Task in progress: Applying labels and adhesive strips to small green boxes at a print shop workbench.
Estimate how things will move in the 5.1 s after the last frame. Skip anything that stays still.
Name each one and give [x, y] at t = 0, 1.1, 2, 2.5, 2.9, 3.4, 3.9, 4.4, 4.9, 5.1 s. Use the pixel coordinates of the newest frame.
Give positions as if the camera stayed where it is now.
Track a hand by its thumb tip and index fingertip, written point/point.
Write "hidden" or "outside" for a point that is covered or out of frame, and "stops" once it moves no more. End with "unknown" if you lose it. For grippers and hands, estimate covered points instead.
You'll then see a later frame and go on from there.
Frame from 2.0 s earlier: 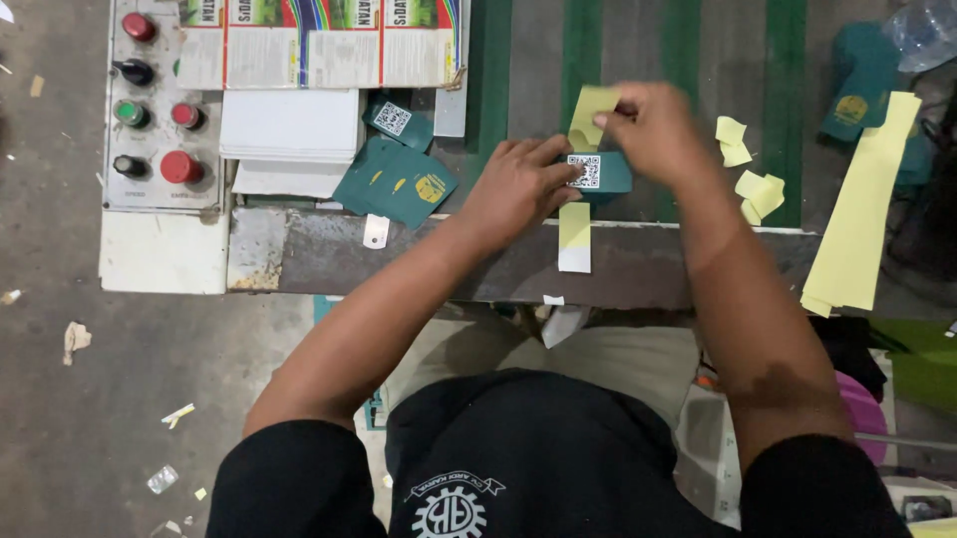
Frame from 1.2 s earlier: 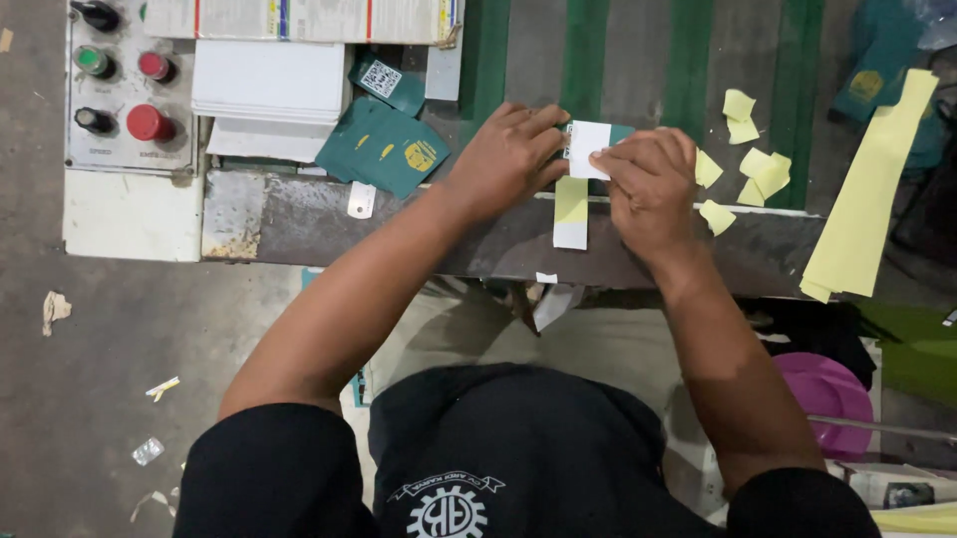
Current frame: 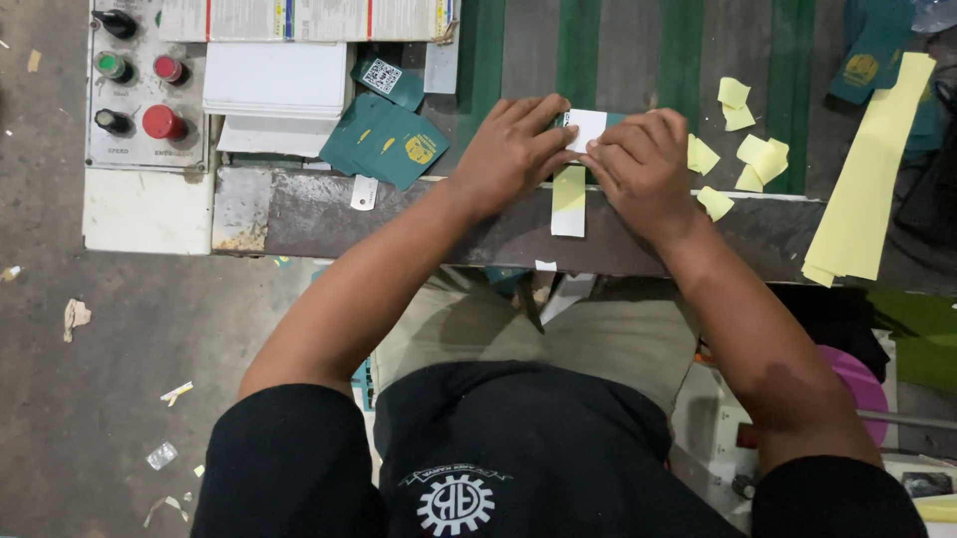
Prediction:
stack of green cards: [594, 131] [584, 135] [584, 131] [571, 148] [563, 141] [561, 121] [565, 123] [518, 145] [364, 42] outside
yellow-backed white adhesive strip: [580, 146] [581, 131] [579, 131] [573, 147] [556, 144] [561, 127] [569, 130] [518, 144] [367, 41] outside
left hand: [569, 159]/[571, 130] [558, 162]/[571, 132] [565, 155]/[559, 119] [566, 130]/[542, 97] [529, 116]/[526, 118] [514, 162]/[512, 161] [502, 169]/[499, 166] [482, 147]/[462, 130] [322, 35]/[341, 26] outside
right hand: [581, 159]/[593, 155] [584, 153]/[596, 144] [574, 142]/[606, 51] [579, 106]/[597, 68] [603, 160]/[616, 142] [548, 140]/[589, 83] [550, 156]/[616, 75] [521, 178]/[532, 114] [504, 64]/outside [515, 12]/outside

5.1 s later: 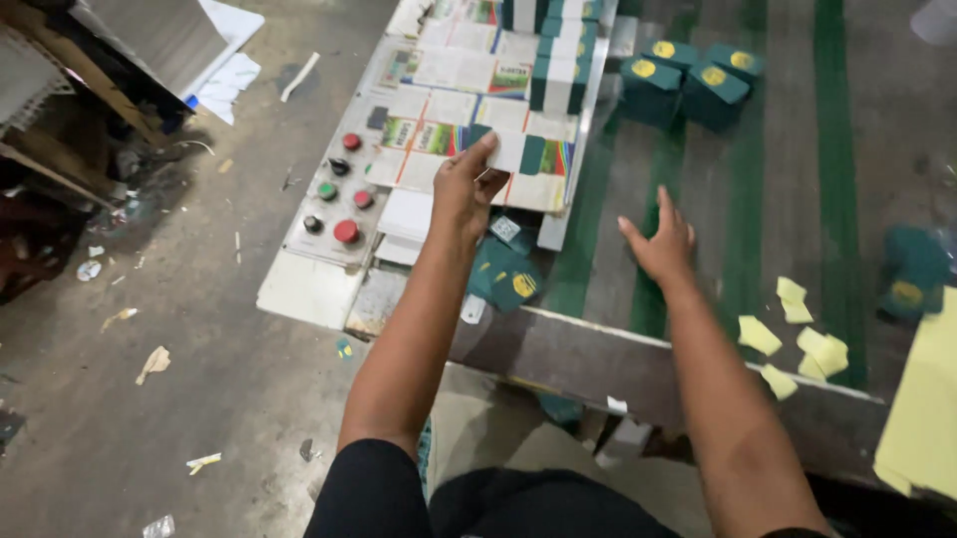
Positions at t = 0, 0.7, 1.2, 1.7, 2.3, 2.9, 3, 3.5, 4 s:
stack of green cards: [505, 151] [497, 52] [506, 40] [517, 37] [520, 29] [530, 14] stops
yellow-backed white adhesive strip: [507, 151] [498, 48] [506, 36] [517, 33] [521, 25] [531, 14] stops
left hand: [486, 139]/[485, 147] [483, 33]/[480, 73] [516, 37]/[485, 64] [527, 35]/[501, 63] [530, 28]/[499, 54] [551, 89]/[531, 67] [581, 154]/[566, 134] [589, 361]/[585, 354] [605, 386]/[600, 380]
right hand: [622, 224]/[665, 186] [608, 260]/[637, 223] [610, 252]/[639, 215] [610, 253]/[639, 215] [612, 249]/[641, 211] [610, 239]/[640, 203] [617, 231]/[647, 198] [760, 279]/[768, 275] [847, 438]/[892, 449]

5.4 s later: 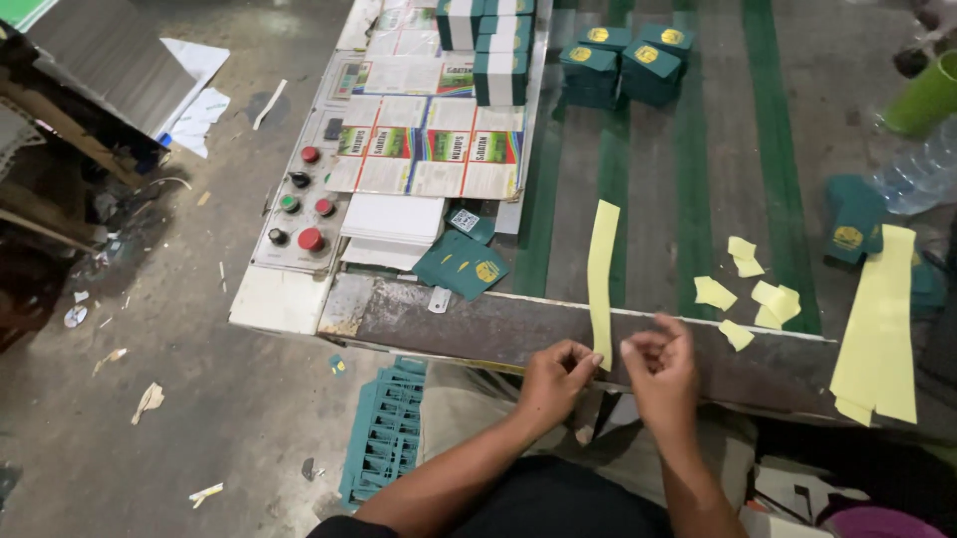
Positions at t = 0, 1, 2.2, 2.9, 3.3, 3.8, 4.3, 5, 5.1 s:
yellow-backed white adhesive strip: [600, 284] [575, 273] [589, 264] [581, 286] [594, 317] stops
stack of green cards: [591, 75] [591, 75] [591, 75] [591, 75] [591, 75] [591, 75] [594, 129] stops
left hand: [597, 358]/[592, 366] [600, 348]/[600, 347] [597, 343]/[598, 347] [580, 345]/[564, 345] [587, 292]/[573, 299] [585, 127]/[559, 128] [587, 110]/[558, 120] [587, 129]/[557, 139] [594, 127]/[574, 136]
right hand: [628, 345]/[654, 317] [609, 345]/[626, 328] [608, 340]/[613, 334] [706, 282]/[715, 287] [658, 237]/[667, 231] [647, 238]/[664, 232] stops

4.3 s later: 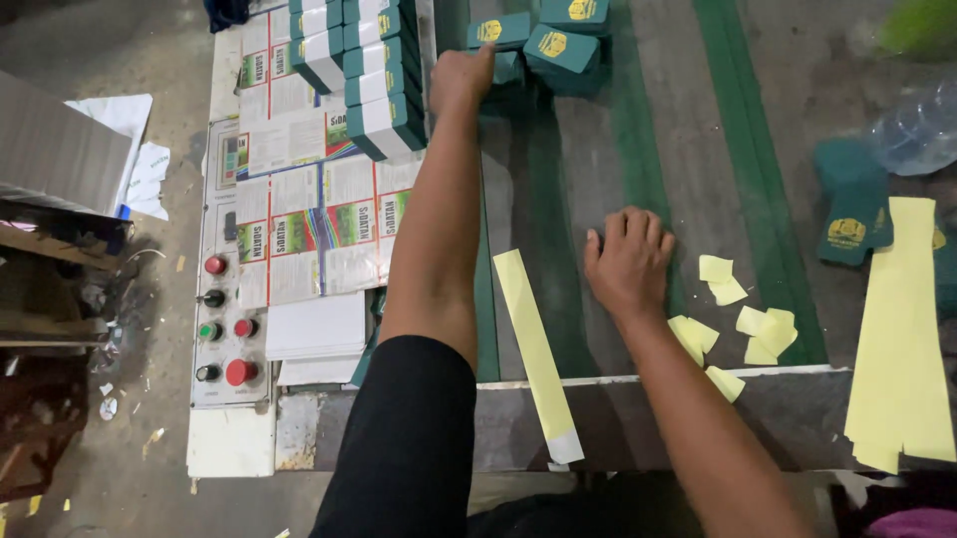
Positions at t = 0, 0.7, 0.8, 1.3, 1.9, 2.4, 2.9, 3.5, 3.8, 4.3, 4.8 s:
stack of green cards: [501, 81] [505, 83] [505, 83] [507, 86] [512, 81] [507, 81] [491, 73] [367, 344] [369, 374] [353, 380] [352, 376]
single green card: hidden hidden hidden hidden hidden hidden hidden [506, 86] [506, 86] [500, 94] [519, 111]
left hand: [491, 44]/[464, 62] [503, 68]/[476, 82] [507, 67]/[494, 74] [511, 72]/[487, 78] [524, 64]/[497, 70] [526, 64]/[509, 71] [504, 59]/[482, 67] [471, 309]/[444, 215] [485, 358]/[464, 248] [467, 370]/[461, 250] [468, 358]/[462, 242]
right hand: [592, 235]/[613, 221] [591, 236]/[610, 223] [590, 238]/[609, 223] [592, 239]/[611, 224] [595, 237]/[614, 222] [597, 236]/[614, 222] [599, 228]/[616, 215] [582, 172]/[596, 160] [501, 130]/[491, 96] [489, 115]/[486, 75] [511, 136]/[512, 91]

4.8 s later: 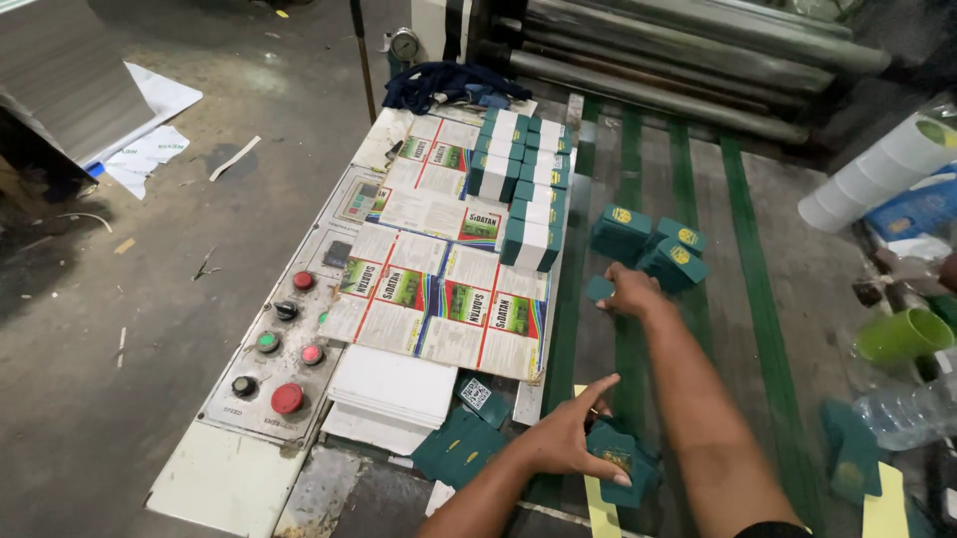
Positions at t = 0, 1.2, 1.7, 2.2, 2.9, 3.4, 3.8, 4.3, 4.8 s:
yellow-backed white adhesive strip: [600, 498] [600, 498] [600, 498] [600, 498] [597, 438] [579, 443] [592, 453] stops
stack of green cards: [621, 462] [632, 418] [639, 433] [674, 420] [706, 443] [708, 454] [707, 458] [635, 429] [638, 430]
single green card: [603, 290] [630, 457] hidden hidden hidden hidden hidden hidden hidden
left hand: [619, 482]/[613, 374] [623, 446]/[630, 396] [618, 464]/[633, 374] [629, 489]/[610, 418] [598, 375]/[612, 342] [594, 367]/[596, 357] [629, 380]/[647, 359] [624, 470]/[638, 390] [610, 453]/[628, 378]
right hand: [600, 305]/[610, 276] [646, 469]/[653, 462] [636, 461]/[674, 396] [663, 459]/[688, 399] [687, 472]/[726, 425] [691, 482]/[730, 434] [691, 489]/[728, 439] [636, 470]/[646, 399] [636, 466]/[671, 398]

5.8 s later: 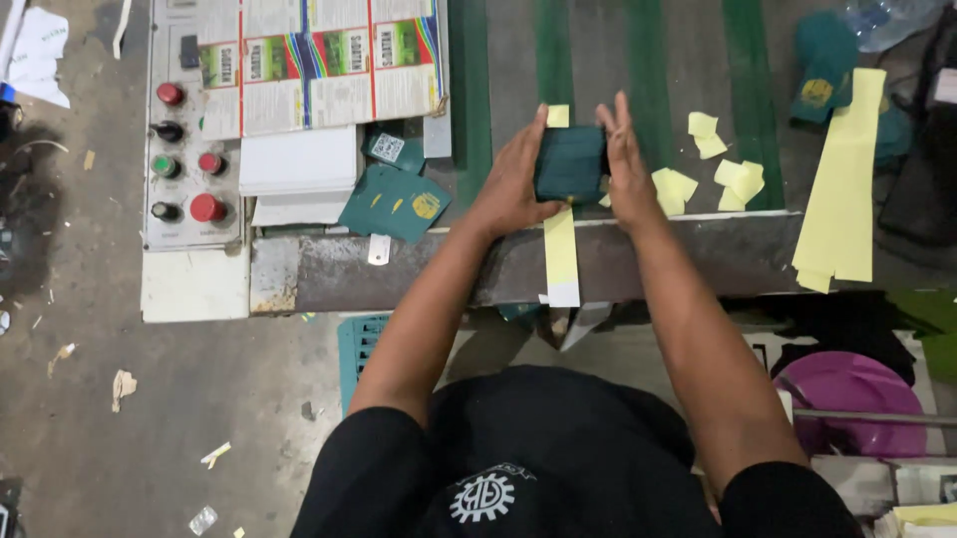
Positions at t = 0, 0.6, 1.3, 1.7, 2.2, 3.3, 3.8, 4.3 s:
stack of green cards: [570, 163] [573, 152] [573, 145] [574, 148] [573, 145] [570, 148] [571, 144] [588, 173]
left hand: [561, 206]/[542, 103] [561, 196]/[526, 111] [558, 190]/[524, 119] [557, 190]/[525, 125] [565, 185]/[522, 103] [558, 192]/[521, 106] [558, 184]/[523, 118] [562, 218]/[553, 128]
right hand: [624, 131]/[629, 90] [581, 195]/[615, 99] [569, 192]/[613, 105] [575, 188]/[614, 109] [574, 184]/[614, 104] [586, 193]/[607, 108] [581, 181]/[612, 108] [597, 219]/[626, 133]

